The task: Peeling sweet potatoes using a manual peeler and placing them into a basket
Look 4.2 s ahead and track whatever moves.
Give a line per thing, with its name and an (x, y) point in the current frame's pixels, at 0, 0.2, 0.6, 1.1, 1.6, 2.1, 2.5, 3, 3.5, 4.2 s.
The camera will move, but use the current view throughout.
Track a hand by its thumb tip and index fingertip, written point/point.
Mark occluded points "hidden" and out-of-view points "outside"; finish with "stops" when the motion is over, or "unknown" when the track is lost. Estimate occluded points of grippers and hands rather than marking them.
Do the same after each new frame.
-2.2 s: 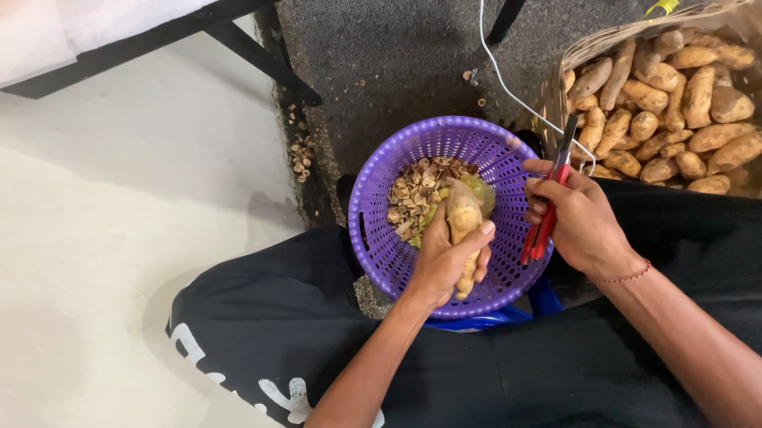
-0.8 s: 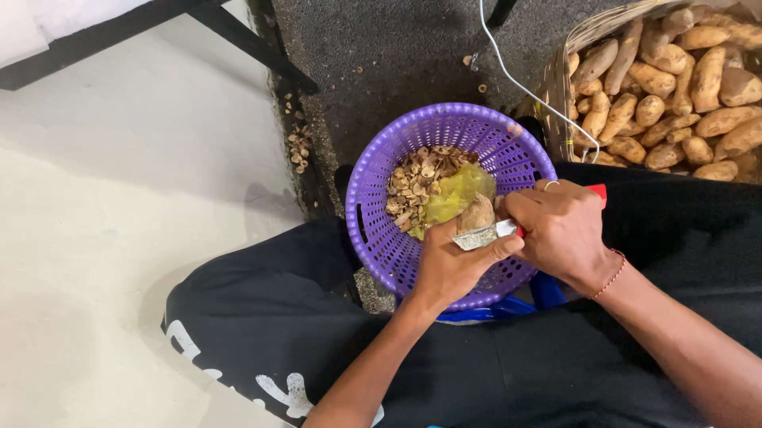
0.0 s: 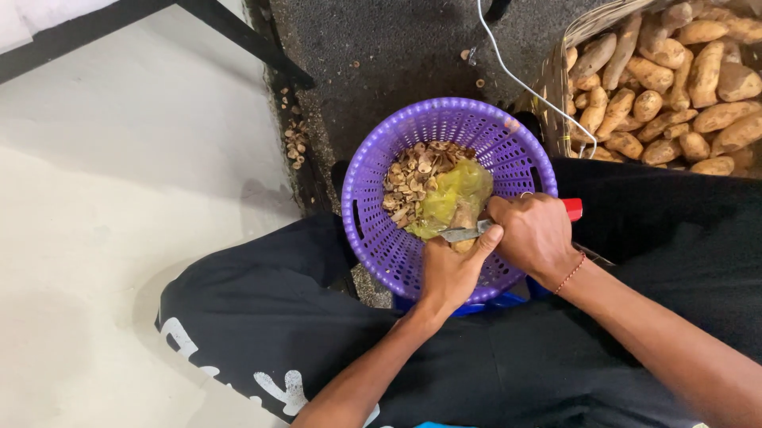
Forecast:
left hand: (499, 219)/(475, 261) (499, 216)/(471, 257) (503, 224)/(475, 266) (500, 241)/(465, 275) (509, 249)/(467, 265) (507, 228)/(472, 251) (507, 221)/(475, 253) (511, 230)/(469, 261) (501, 224)/(471, 247) (509, 217)/(482, 234)
right hand: (489, 222)/(506, 224) (495, 220)/(506, 225) (499, 217)/(508, 223) (497, 221)/(513, 228) (501, 223)/(517, 222) (487, 223)/(503, 229) (490, 221)/(506, 226) (494, 241)/(513, 249) (495, 223)/(511, 221) (497, 216)/(511, 222)

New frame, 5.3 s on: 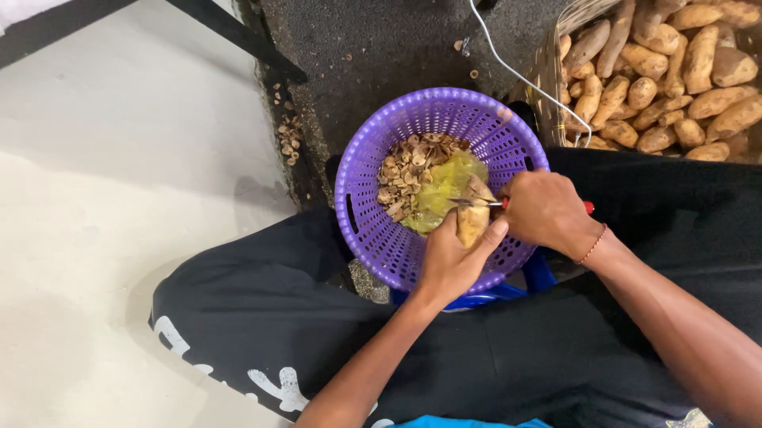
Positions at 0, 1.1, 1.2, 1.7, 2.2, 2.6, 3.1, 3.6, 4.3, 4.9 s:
tapered sweet potato: (473, 218) (460, 214) (461, 215) (454, 215) (461, 218) (470, 225) (456, 216) (458, 213) (454, 217) (464, 219)
red-handled peeler knife: (516, 203) (507, 208) (507, 208) (504, 208) (508, 212) (514, 198) (507, 207) (508, 207) (502, 212) (509, 209)
left hand: (505, 225)/(476, 229) (498, 225)/(474, 227) (497, 223)/(473, 229) (486, 201)/(461, 232) (496, 215)/(468, 235) (482, 211)/(478, 224) (487, 224)/(473, 215) (498, 217)/(470, 222) (488, 207)/(458, 232) (502, 226)/(472, 239)
right hand: (504, 206)/(515, 212) (487, 206)/(507, 212) (491, 207)/(508, 213) (488, 207)/(504, 211) (496, 214)/(511, 225) (501, 203)/(511, 210) (497, 207)/(507, 215) (489, 204)/(506, 210) (483, 212)/(500, 218) (498, 218)/(510, 220)

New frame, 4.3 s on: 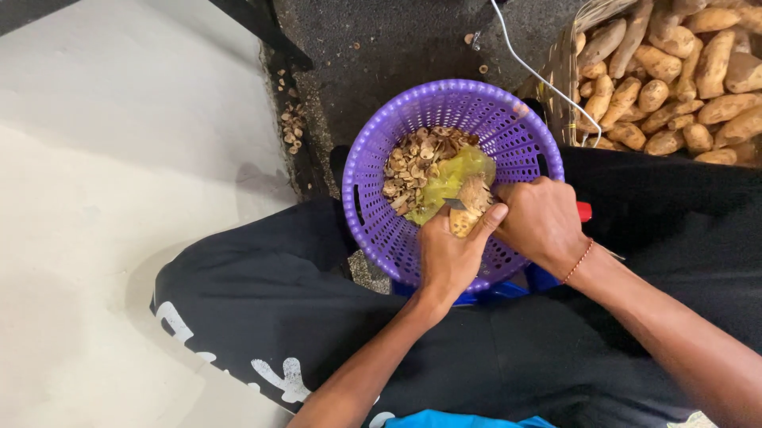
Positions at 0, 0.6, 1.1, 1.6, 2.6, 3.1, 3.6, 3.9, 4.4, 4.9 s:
tapered sweet potato: (469, 212) (478, 213) (476, 211) (471, 210) (473, 251) (491, 254) (519, 258) (542, 261) (460, 211) (460, 206)
red-handled peeler knife: (514, 208) (521, 206) (524, 195) (519, 203) (524, 219) (539, 171) (542, 173) (543, 171) (532, 191) (514, 205)
left hand: (505, 203)/(471, 227) (518, 223)/(485, 235) (503, 215)/(494, 205) (487, 230)/(474, 217) (489, 248)/(477, 249) outside unknown
right hand: (496, 208)/(512, 214) (510, 214)/(522, 218) (510, 197)/(520, 203) (505, 205)/(516, 204) (511, 212)/(525, 215) (529, 177)/(537, 186) (531, 175)/(538, 183) (531, 177)/(537, 183) (516, 189)/(525, 192) (482, 209)/(509, 208)

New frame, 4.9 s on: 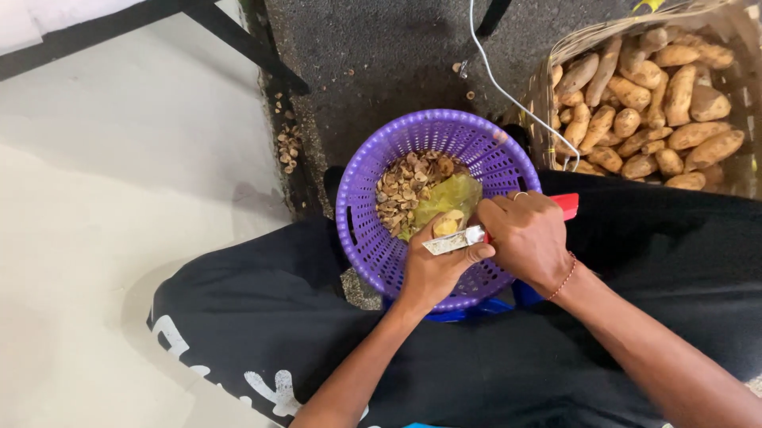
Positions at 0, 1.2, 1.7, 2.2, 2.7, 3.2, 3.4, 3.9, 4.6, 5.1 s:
tapered sweet potato: (448, 228) (450, 243) (459, 244) (460, 235) (464, 257) (446, 231) (449, 229) (455, 230) stops
red-handled peeler knife: (499, 227) (501, 228) (512, 225) (507, 235) (522, 215) (521, 206) (504, 230) stops
left hand: (503, 251)/(473, 236) (503, 250)/(469, 254) (507, 259)/(458, 248) (499, 252)/(455, 235) (503, 262)/(456, 253) (477, 238)/(447, 224) (477, 243)/(459, 224) (478, 247)/(463, 233) stops
right hand: (469, 230)/(495, 230) (483, 219)/(501, 225) (496, 224)/(510, 227) (485, 232)/(507, 239) (504, 220)/(520, 225) (508, 210)/(517, 208) (494, 225)/(501, 232) stops

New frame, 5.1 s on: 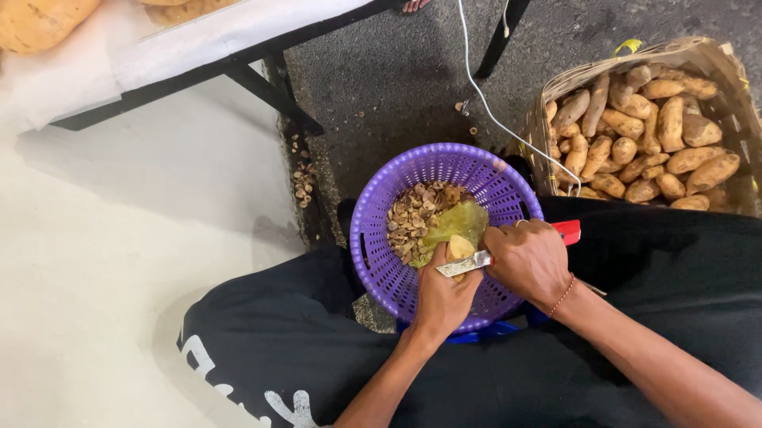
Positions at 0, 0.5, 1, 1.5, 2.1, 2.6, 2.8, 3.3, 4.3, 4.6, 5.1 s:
tapered sweet potato: (460, 252) (463, 255) (461, 255) (460, 271) (462, 260) (458, 267) (457, 262) (459, 264) (448, 243) (462, 240) (453, 254)
red-handled peeler knife: (506, 252) (527, 228) (511, 249) (530, 229) (521, 232) (516, 238) (507, 253) (503, 263) (513, 231) (527, 217) (519, 232)
left hand: (478, 267)/(467, 252) (483, 263)/(468, 247) (476, 271)/(461, 243) (484, 266)/(472, 254) (481, 263)/(460, 239) (476, 271)/(476, 247) (490, 279)/(476, 269) (481, 284)/(472, 278) (473, 252)/(457, 226) (475, 256)/(449, 234) (480, 267)/(474, 266)
right hand: (491, 247)/(502, 253) (512, 231)/(522, 234) (500, 248)/(505, 251) (516, 230)/(529, 235) (508, 237)/(519, 241) (505, 237)/(511, 244) (491, 247)/(497, 254) (485, 252)/(496, 259) (498, 237)/(506, 232) (483, 207)/(483, 222) (489, 227)/(508, 245)

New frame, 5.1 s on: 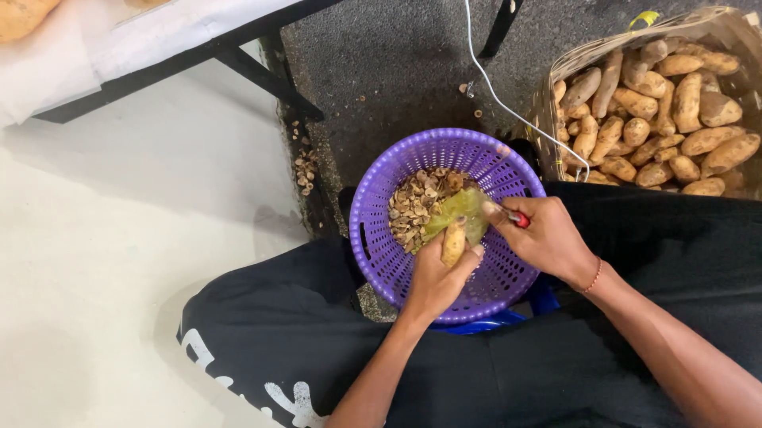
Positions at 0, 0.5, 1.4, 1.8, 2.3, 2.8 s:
tapered sweet potato: (454, 244) (459, 258) (458, 240) (451, 245) (454, 217) (305, 128)
red-handled peeler knife: (522, 220) (504, 245) (518, 223) (511, 229) (518, 221) (513, 219)
left hand: (482, 257)/(475, 256) (484, 265)/(478, 270) (465, 233)/(455, 226) (444, 222)/(441, 229) (472, 231)/(450, 209) (311, 141)/(276, 111)
right hand: (490, 216)/(511, 235) (489, 238)/(502, 249) (508, 231)/(514, 223) (462, 228)/(470, 240) (472, 229)/(477, 228) (468, 222)/(467, 227)

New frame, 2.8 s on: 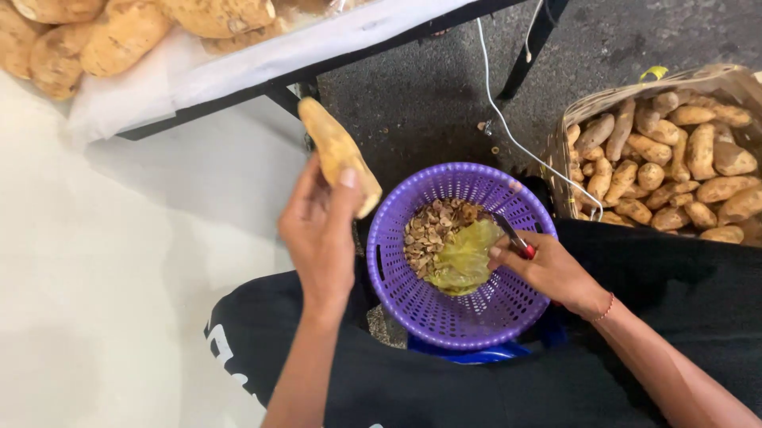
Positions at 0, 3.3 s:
tapered sweet potato: (339, 156) outside
red-handled peeler knife: (527, 251) outside
right hand: (484, 251)/(483, 256) outside

